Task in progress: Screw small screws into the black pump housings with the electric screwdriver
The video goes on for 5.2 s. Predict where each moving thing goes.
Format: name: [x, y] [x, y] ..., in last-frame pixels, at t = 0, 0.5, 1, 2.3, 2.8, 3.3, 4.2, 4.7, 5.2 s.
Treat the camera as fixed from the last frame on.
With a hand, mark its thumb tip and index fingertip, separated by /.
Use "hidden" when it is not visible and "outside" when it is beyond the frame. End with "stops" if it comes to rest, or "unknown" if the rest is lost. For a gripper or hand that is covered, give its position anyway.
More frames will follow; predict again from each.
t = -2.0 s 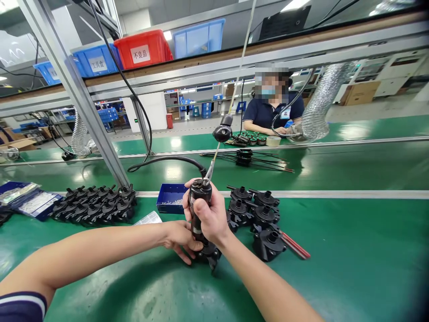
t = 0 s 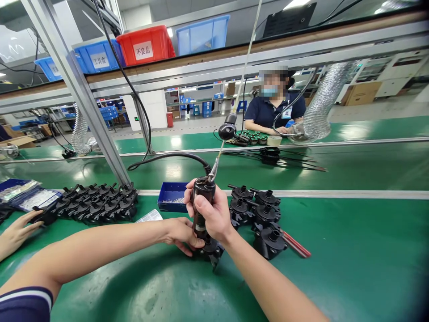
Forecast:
black electric screwdriver: [202, 204] [204, 202] [221, 193] [224, 193] [184, 209] [203, 203] [205, 205] [202, 206] [201, 206]
black pump housing: [209, 250] [209, 250] [213, 251] [207, 258] stops
left hand: [204, 247]/[199, 244] [193, 253]/[193, 255] [210, 274]/[211, 220] [189, 242]/[203, 236] unknown
right hand: [194, 196]/[191, 196] [193, 194]/[190, 195] [214, 182]/[214, 180] [223, 185]/[220, 181] [181, 204]/[180, 203] [210, 186]/[202, 188] [203, 191]/[196, 193] [202, 193]/[196, 193] [200, 194]/[195, 193]

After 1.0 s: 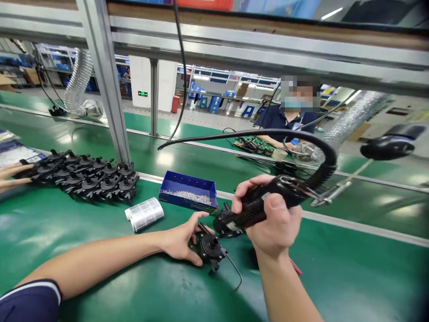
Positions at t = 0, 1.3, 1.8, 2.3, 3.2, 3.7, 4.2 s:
black electric screwdriver: [265, 203] [262, 202] [211, 211] [241, 210] [243, 213] [240, 214] [240, 214]
black pump housing: [210, 250] [209, 260] stops
left hand: [205, 273]/[211, 218] [183, 235]/[198, 232] unknown
right hand: [266, 189]/[251, 184] [267, 193]/[256, 186] [211, 205]/[201, 201] [265, 194]/[237, 190] [250, 198]/[227, 194] [250, 200]/[228, 194] [247, 201]/[227, 194]

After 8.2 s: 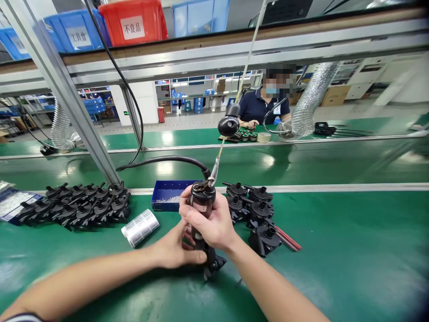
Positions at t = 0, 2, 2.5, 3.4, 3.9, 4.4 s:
black electric screwdriver: [201, 213] [197, 215] [212, 199] [213, 202] [208, 209] [205, 213]
black pump housing: [208, 259] [202, 257] [194, 241] [195, 244] [193, 239] [193, 240]
left hand: [211, 267]/[207, 235] [209, 267]/[208, 244] [203, 268]/[194, 214] [201, 264]/[200, 225] [199, 262]/[198, 218] [201, 263]/[199, 215]
right hand: [176, 209]/[186, 204] [176, 224]/[182, 217] [198, 195]/[204, 191] [194, 204]/[199, 199] [189, 215]/[197, 207] [186, 222]/[189, 216]

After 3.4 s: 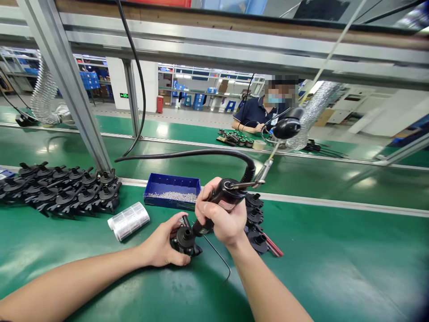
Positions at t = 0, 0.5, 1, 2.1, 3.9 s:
black electric screwdriver: [218, 205] [216, 213] [210, 216] [201, 201] [322, 178]
black pump housing: [185, 241] [183, 236] [183, 238] [188, 247] [220, 226]
left hand: [189, 263]/[192, 223] [187, 260]/[190, 215] [189, 261]/[192, 213] [193, 277]/[194, 230] [255, 254]/[241, 223]
right hand: [197, 204]/[203, 199] [194, 217]/[203, 209] [186, 223]/[192, 217] [182, 194]/[187, 194] [273, 159]/[297, 184]

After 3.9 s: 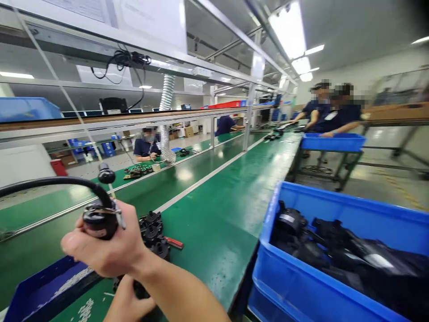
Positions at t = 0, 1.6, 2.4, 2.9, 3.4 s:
black electric screwdriver: [102, 225] [110, 236] [67, 269] [48, 307] [52, 318]
right hand: [40, 247]/[79, 244] [75, 243]/[92, 242] [41, 287]/[57, 271] outside/[42, 315] outside

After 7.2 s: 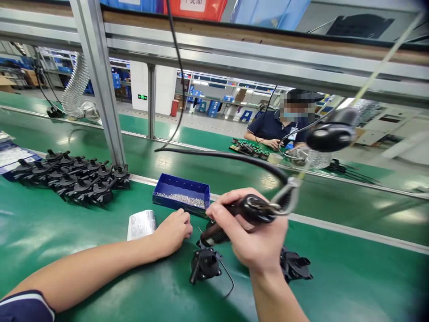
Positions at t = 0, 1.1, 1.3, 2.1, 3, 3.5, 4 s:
black electric screwdriver: [235, 219] [236, 228] [235, 228] [225, 225] [213, 223] [228, 227] [223, 227]
black pump housing: [206, 264] [208, 265] [210, 267] [194, 262] [195, 261] [186, 266] [186, 266]
right hand: [212, 203]/[219, 205] [213, 210]/[222, 211] [214, 210]/[223, 211] [207, 215]/[216, 213] [196, 218]/[204, 211] [219, 214]/[227, 210] [210, 217]/[217, 213]

